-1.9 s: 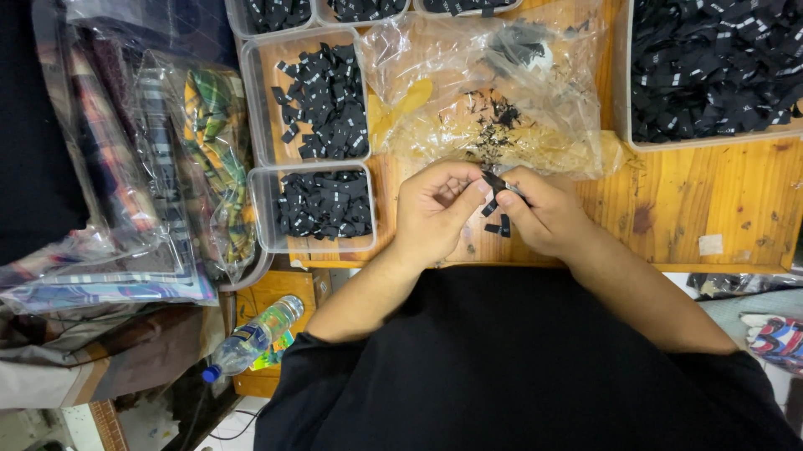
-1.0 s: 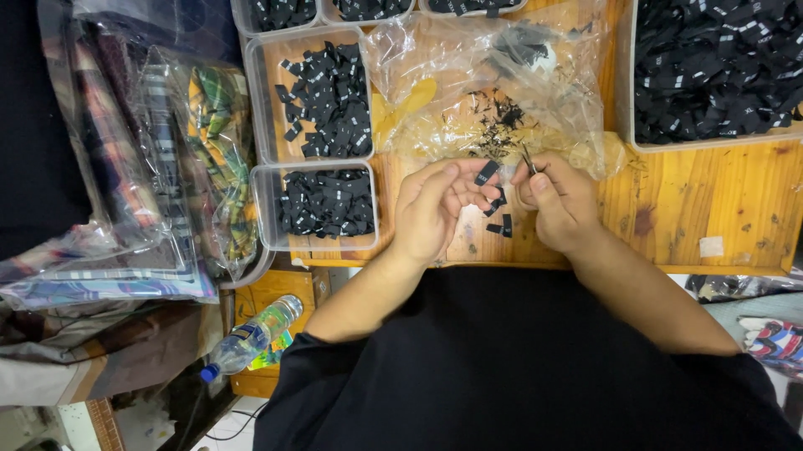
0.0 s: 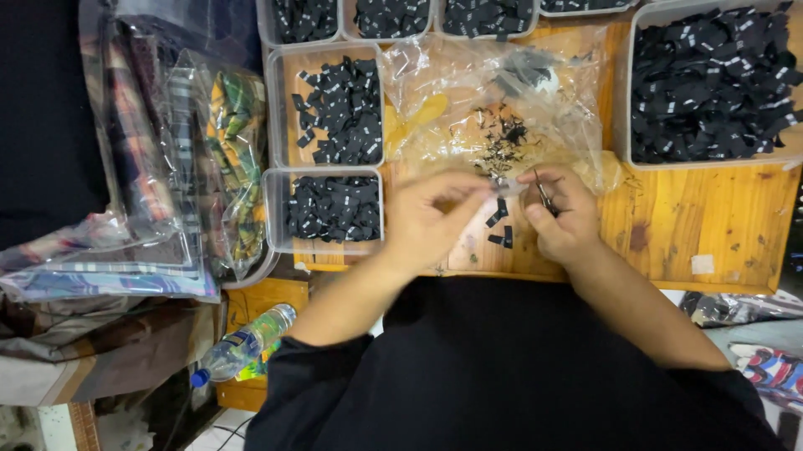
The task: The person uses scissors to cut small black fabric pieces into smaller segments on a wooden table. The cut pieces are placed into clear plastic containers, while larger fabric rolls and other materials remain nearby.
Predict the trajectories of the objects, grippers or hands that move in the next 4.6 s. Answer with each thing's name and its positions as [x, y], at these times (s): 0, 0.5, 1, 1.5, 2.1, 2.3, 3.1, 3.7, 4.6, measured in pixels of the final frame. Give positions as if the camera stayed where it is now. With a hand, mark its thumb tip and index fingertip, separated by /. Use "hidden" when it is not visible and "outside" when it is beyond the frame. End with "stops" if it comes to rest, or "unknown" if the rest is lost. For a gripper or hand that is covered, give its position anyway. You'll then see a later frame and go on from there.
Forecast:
small black thread snips: [545, 197] [551, 193] [562, 200] [568, 192] [562, 189] [550, 196] [547, 193] [511, 192] [509, 194]
small black fabric label: [493, 219] [493, 219] [493, 219] [493, 219] [500, 217] [497, 198] [507, 188] [498, 180] [499, 182]
left hand: [491, 187]/[495, 180] outside [489, 87]/[504, 94] [498, 216]/[496, 207] [502, 218]/[501, 217] [496, 204]/[501, 200] [507, 192]/[509, 176] [494, 183]/[496, 174] [499, 185]/[504, 184]
right hand: [529, 196]/[521, 171] [539, 200]/[534, 173] [565, 205]/[542, 179] [587, 207]/[552, 173] [554, 196]/[545, 171] [519, 191]/[519, 184] [515, 188]/[515, 185] [516, 197]/[504, 205] [513, 196]/[506, 208]

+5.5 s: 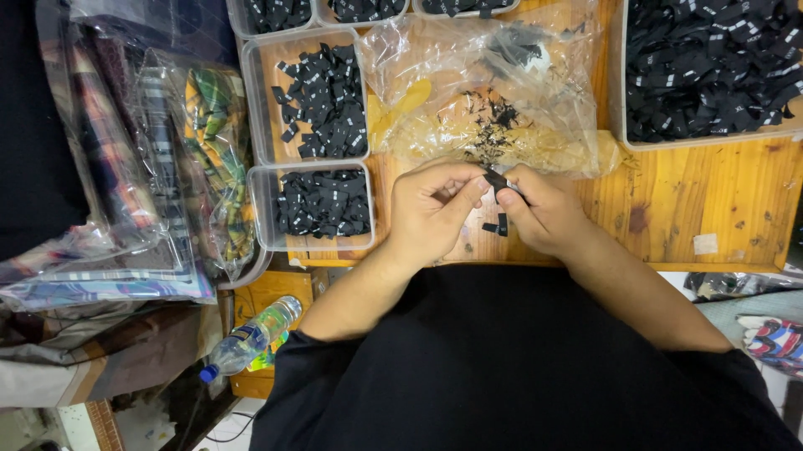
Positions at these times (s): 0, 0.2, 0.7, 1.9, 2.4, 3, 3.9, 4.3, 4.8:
small black thread snips: [499, 183] [498, 180] [492, 172] [537, 177] [536, 179] [528, 180] [495, 182] [493, 180] [493, 173]
small black fabric label: [487, 174] [485, 173] [481, 167] [493, 170] [504, 176] [488, 170] [486, 175] [485, 174] [485, 168]
left hand: [482, 174]/[487, 174] [480, 174]/[485, 174] [478, 169]/[483, 166] [489, 171]/[483, 161] [506, 180]/[504, 158] [486, 173]/[480, 163] [485, 182]/[475, 177] [484, 181]/[475, 178] [483, 175]/[475, 169]
right hand: [503, 187]/[501, 196] [503, 186]/[501, 197] [503, 178]/[501, 197] [507, 179]/[508, 173] [507, 179]/[508, 179] [509, 182]/[502, 175] [502, 185]/[496, 204] stops

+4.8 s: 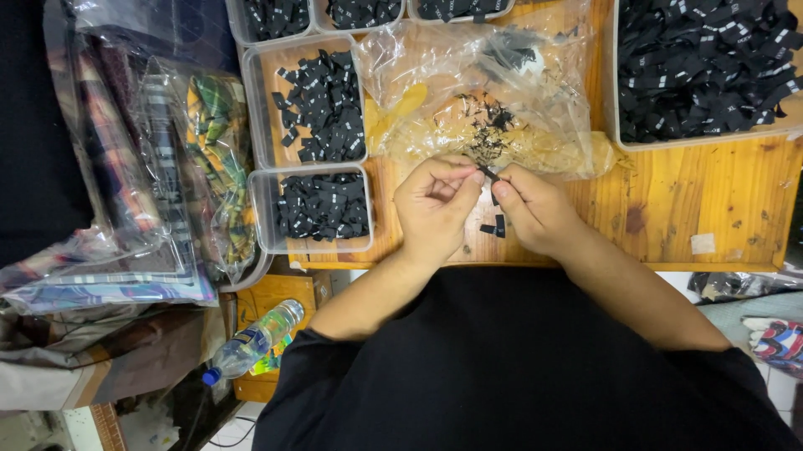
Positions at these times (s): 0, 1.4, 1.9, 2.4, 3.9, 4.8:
small black thread snips: [489, 173] [546, 176] [545, 182] [531, 171] [504, 174] [502, 175]
small black fabric label: [481, 168] [471, 133] [447, 22] [488, 154] [490, 164] [490, 168]
left hand: [479, 175]/[471, 169] [469, 144]/[469, 134] [432, 42]/[442, 22] [484, 162]/[486, 142] [493, 167]/[490, 158] [492, 173]/[492, 168]
right hand: [501, 178]/[495, 199] [522, 171]/[518, 154] [521, 180]/[518, 164] [540, 178]/[510, 181] [507, 176]/[499, 185] [508, 178]/[498, 190]

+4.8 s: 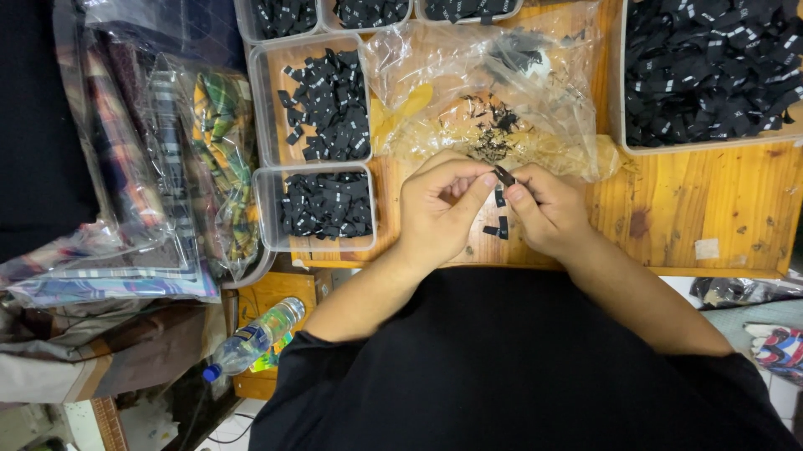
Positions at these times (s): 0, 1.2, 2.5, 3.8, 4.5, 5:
small black thread snips: [506, 177] [505, 180] [531, 187] [557, 174] [534, 196] [540, 191]
small black fabric label: [491, 231] [491, 231] [491, 231] [486, 217] [491, 194] [499, 193]
left hand: [495, 174]/[496, 170] [491, 179]/[492, 177] outside [479, 223]/[478, 219] [488, 204]/[483, 200] [499, 201]/[502, 179]
right hand: [512, 180]/[501, 192] [509, 181]/[501, 196] [521, 192]/[511, 187] [568, 183]/[539, 176] [501, 201]/[501, 190] [505, 192]/[506, 187]

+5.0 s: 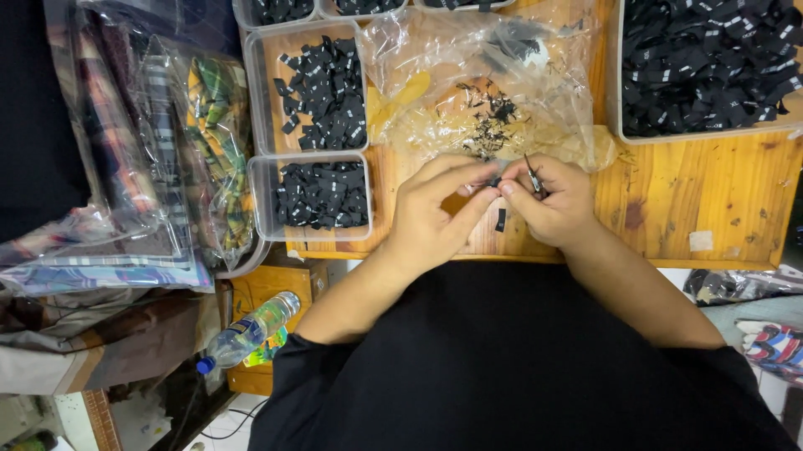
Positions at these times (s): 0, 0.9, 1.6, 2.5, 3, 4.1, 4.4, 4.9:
small black thread snips: [536, 180] [497, 172] [498, 169] [537, 179] [531, 175] [490, 174] [490, 173] [488, 168]
small black fabric label: [494, 180] [475, 162] [480, 161] [492, 178] [486, 166] [480, 164] stops
left hand: [494, 187]/[498, 164] [479, 165]/[475, 154] [485, 163]/[485, 156] [495, 182]/[497, 172] [487, 170]/[486, 161] [478, 167]/[477, 165] stops
right hand: [501, 181]/[502, 176] [502, 176]/[493, 194] [504, 174]/[496, 194] [504, 176]/[503, 169] [505, 173]/[500, 164] [499, 176]/[491, 196] stops

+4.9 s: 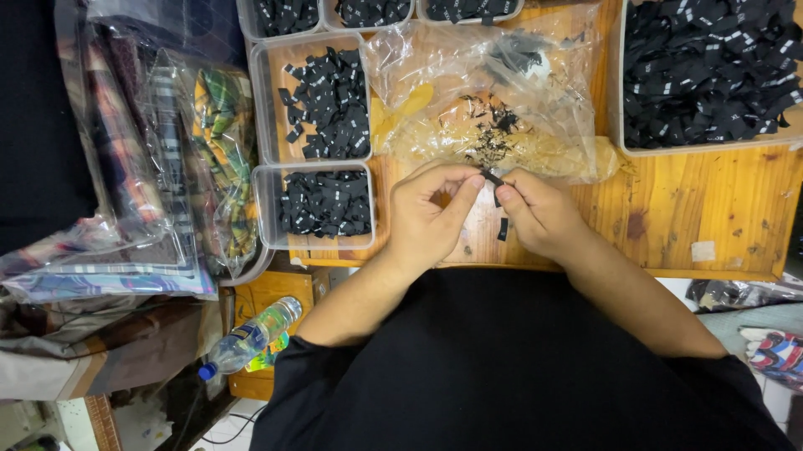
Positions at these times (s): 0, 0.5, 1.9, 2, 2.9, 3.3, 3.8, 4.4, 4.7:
small black thread snips: [492, 178] [496, 175] [509, 172] [514, 171] [552, 181] [530, 189] [533, 187] stops
small black fabric label: [497, 200] [497, 200] [497, 200] [497, 200] [499, 203] [493, 189] [494, 191] [497, 186] [499, 180]
left hand: [480, 172]/[482, 171] [480, 175]/[482, 169] [444, 6]/outside outside [498, 211]/[501, 210] [486, 195]/[494, 188] [496, 199]/[500, 177] [493, 192]/[499, 173] [493, 186]/[494, 166]
right hand: [503, 182]/[499, 203] [509, 179]/[500, 203] [514, 186]/[507, 193] [519, 186]/[511, 193] [565, 183]/[531, 192] [505, 194]/[504, 182] [501, 191]/[503, 185] [503, 184]/[504, 179] [505, 181]/[507, 174]

